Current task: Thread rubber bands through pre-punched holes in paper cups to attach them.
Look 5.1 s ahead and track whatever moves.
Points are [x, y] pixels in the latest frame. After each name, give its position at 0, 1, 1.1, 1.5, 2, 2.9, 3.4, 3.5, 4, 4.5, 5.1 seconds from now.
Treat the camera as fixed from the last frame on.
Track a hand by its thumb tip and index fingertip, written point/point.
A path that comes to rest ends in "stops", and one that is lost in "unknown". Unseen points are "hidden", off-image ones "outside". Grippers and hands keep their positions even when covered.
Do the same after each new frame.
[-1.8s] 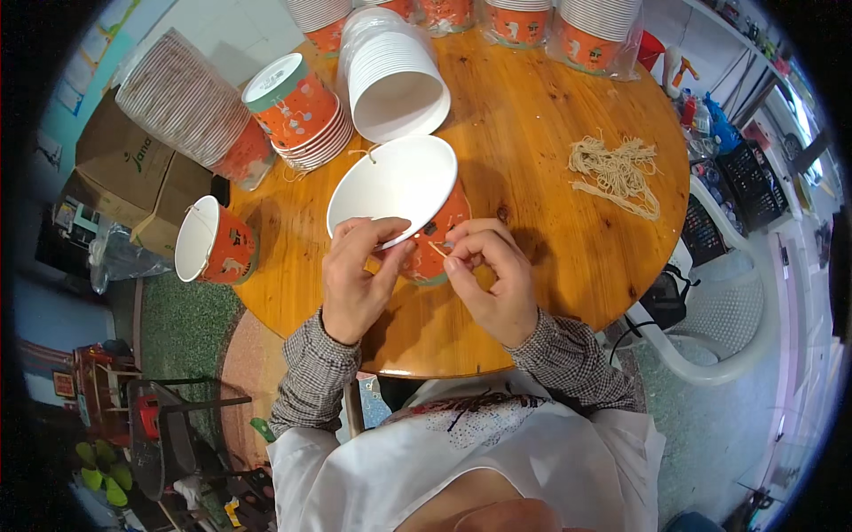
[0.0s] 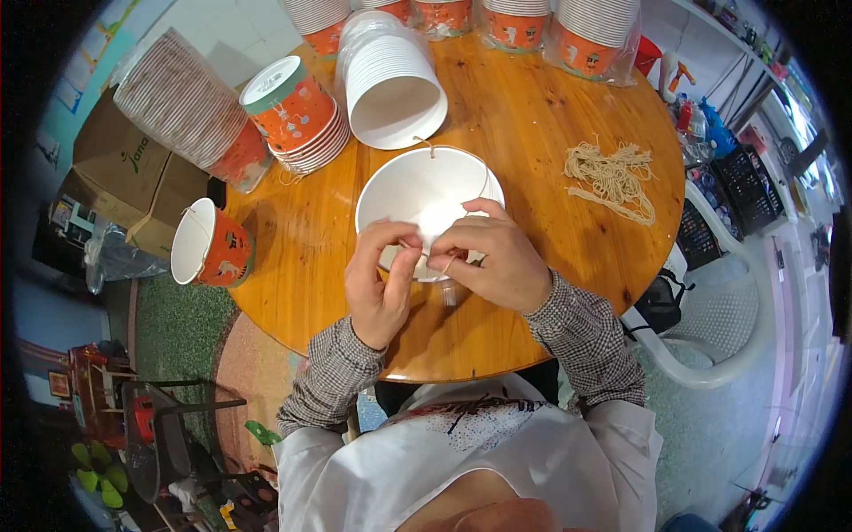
piece of beige twine: [485, 182] [482, 188] [483, 188] [474, 188] [448, 187] [443, 212] [431, 216] [432, 216] [438, 216] [449, 205] [467, 209]
left hand: [414, 245]/[413, 237] [430, 287]/[441, 269] [432, 289]/[441, 272] [424, 267]/[423, 257] [447, 262]/[436, 220] [433, 279]/[426, 249] [408, 271]/[411, 269] [406, 265]/[416, 261] [429, 273]/[441, 273] [425, 272]/[433, 275] [417, 269]/[423, 268]
right hand: [438, 265]/[446, 258] [446, 238]/[450, 228] [447, 238]/[450, 226] [451, 248]/[450, 227] [451, 235]/[442, 215] [478, 248]/[480, 241] [456, 262]/[459, 251] [449, 278]/[451, 264] [448, 241]/[443, 230] [437, 269]/[428, 254] [437, 266]/[431, 252]

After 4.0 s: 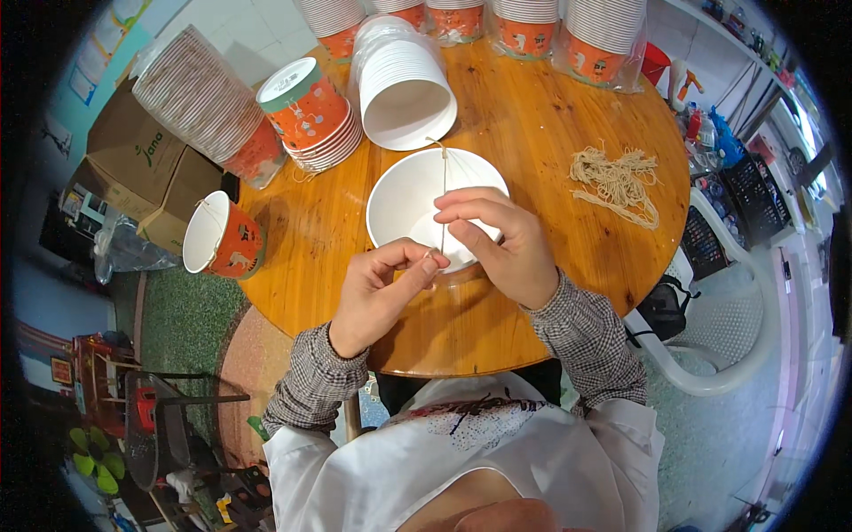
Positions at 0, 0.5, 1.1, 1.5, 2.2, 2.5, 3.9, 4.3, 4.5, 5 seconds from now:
orange printed paper cup: [434, 210] [434, 210] [445, 210] [437, 214] [434, 219] [433, 221] [432, 226] [438, 215] [440, 211] [397, 176]
piece of beige twine: [443, 213] [454, 202] [472, 207] [468, 207] [464, 209] [466, 210] [464, 212] [525, 190] [509, 185] hidden
left hand: [433, 265]/[444, 266] [429, 264]/[437, 268] [421, 261]/[427, 261] [420, 259]/[419, 254] [415, 257]/[423, 260] [422, 268]/[425, 260] [431, 271]/[425, 274] [438, 280]/[436, 278] [435, 280]/[432, 272] [316, 190]/[317, 180]
right hand: [451, 234]/[446, 224] [440, 261]/[432, 246] [440, 258]/[435, 244] [440, 264]/[446, 254] [437, 262]/[434, 251] [439, 265]/[439, 251] [453, 274]/[447, 254] [543, 185]/[543, 180] [520, 240]/[516, 232] [519, 250]/[513, 229]

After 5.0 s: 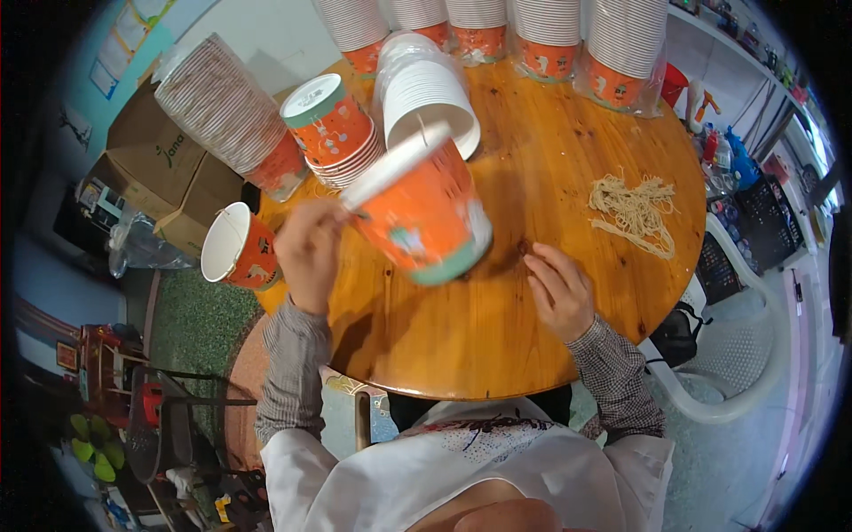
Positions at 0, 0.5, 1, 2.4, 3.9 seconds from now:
orange printed paper cup: [421, 207] [285, 158] [314, 122] [329, 119] [329, 119]
left hand: [339, 213]/[340, 203] [298, 137]/[307, 137] [313, 123]/[295, 110] [552, 214]/[555, 210] [508, 199]/[534, 221]
right hand: [536, 279]/[531, 258] [531, 280]/[527, 262] [531, 282]/[529, 267] [592, 195]/[591, 191] [553, 197]/[536, 189]

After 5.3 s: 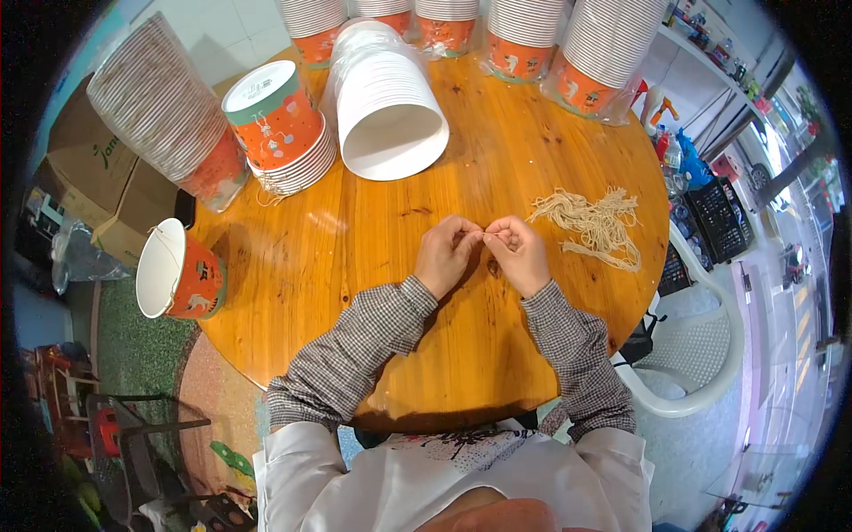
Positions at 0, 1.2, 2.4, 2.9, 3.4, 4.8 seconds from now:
orange printed paper cup: [395, 141] [395, 141] [393, 142] [396, 174] [414, 233] [458, 218]
piece of beige twine: [523, 222] [507, 183] [504, 176] [522, 192] [528, 229] [527, 239]
left hand: [478, 230]/[474, 230] [352, 168]/[332, 160] [352, 165]/[345, 166] [339, 200]/[332, 203] [374, 246]/[384, 232] [427, 268]/[432, 251]
right hand: [488, 235]/[491, 235] [475, 144]/[471, 145] [464, 128]/[456, 132] [492, 156]/[484, 164] [480, 229]/[479, 225] [476, 235]/[476, 229]

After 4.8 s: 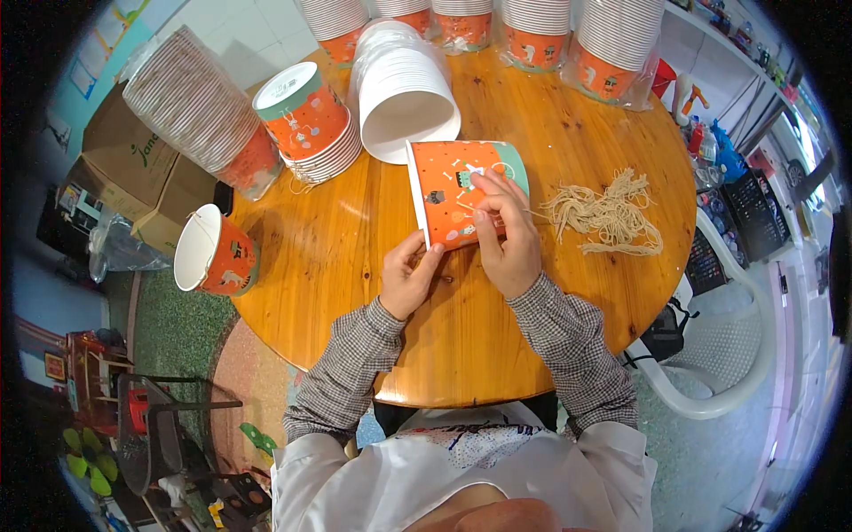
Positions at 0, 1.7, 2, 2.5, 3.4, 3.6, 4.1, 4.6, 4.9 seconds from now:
orange printed paper cup: [465, 193] [491, 198] [491, 196] [484, 194] [485, 196] [485, 196] [479, 204] [486, 210] [491, 207]
piece of beige twine: [534, 214] [501, 249] [533, 249] [505, 247] [504, 252] [505, 255] [525, 254] [518, 256] [515, 251]
left hand: [441, 245]/[447, 229] [427, 232]/[433, 218] [432, 235]/[438, 219] [430, 233]/[435, 219] [439, 241]/[443, 225] [440, 241]/[445, 225] [440, 240]/[445, 227] [449, 243]/[455, 232] [451, 242]/[456, 230]
right hand: [483, 210]/[484, 205] [441, 260]/[443, 250] [473, 239]/[478, 231] [453, 260]/[456, 253] [454, 268]/[458, 261] [457, 271]/[458, 264] [464, 268]/[471, 262] [463, 279]/[466, 269] [464, 275]/[466, 265]

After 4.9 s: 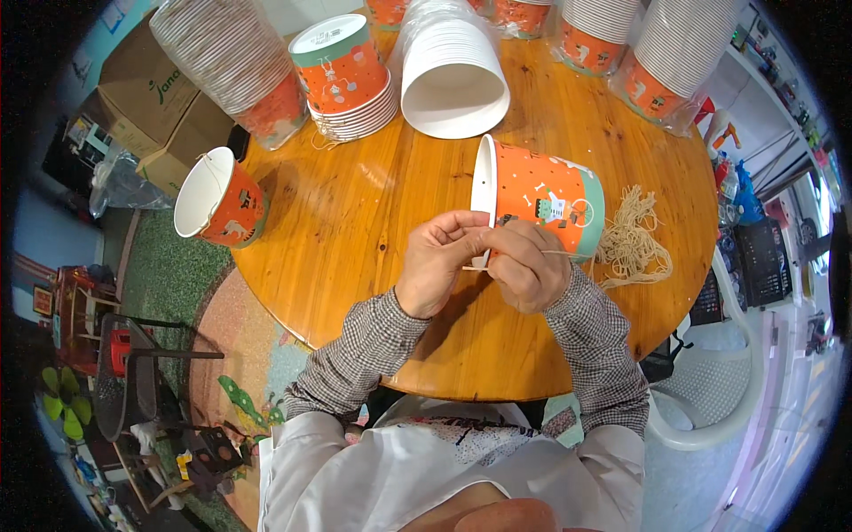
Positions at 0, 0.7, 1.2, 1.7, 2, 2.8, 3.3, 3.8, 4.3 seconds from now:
orange printed paper cup: [538, 202] [528, 181] [517, 173] [455, 172] [452, 173] [426, 180] [474, 181] [415, 197] [414, 195]
piece of beige twine: [552, 253] [572, 242] [574, 236] [554, 227] [555, 231] [527, 240] [536, 240] [531, 262] [480, 250]
bundle of beige twine: [634, 241] [634, 241] [634, 241] [634, 241] [634, 241] [634, 241] [643, 256] [633, 204] [660, 224]
left hand: [484, 230]/[491, 218] [475, 219]/[479, 210] [483, 227]/[490, 219] [480, 230]/[482, 227] [480, 231]/[480, 227] [465, 225]/[471, 215] [515, 255]/[510, 248] [445, 239]/[442, 238] [459, 237]/[459, 231]
right hand: [493, 267]/[501, 258] [510, 235]/[517, 231] [505, 233]/[512, 227] [499, 230]/[504, 224] [495, 229]/[501, 223] [469, 262]/[466, 251] [545, 241]/[543, 231] [645, 220]/[644, 206] [473, 264]/[472, 256]

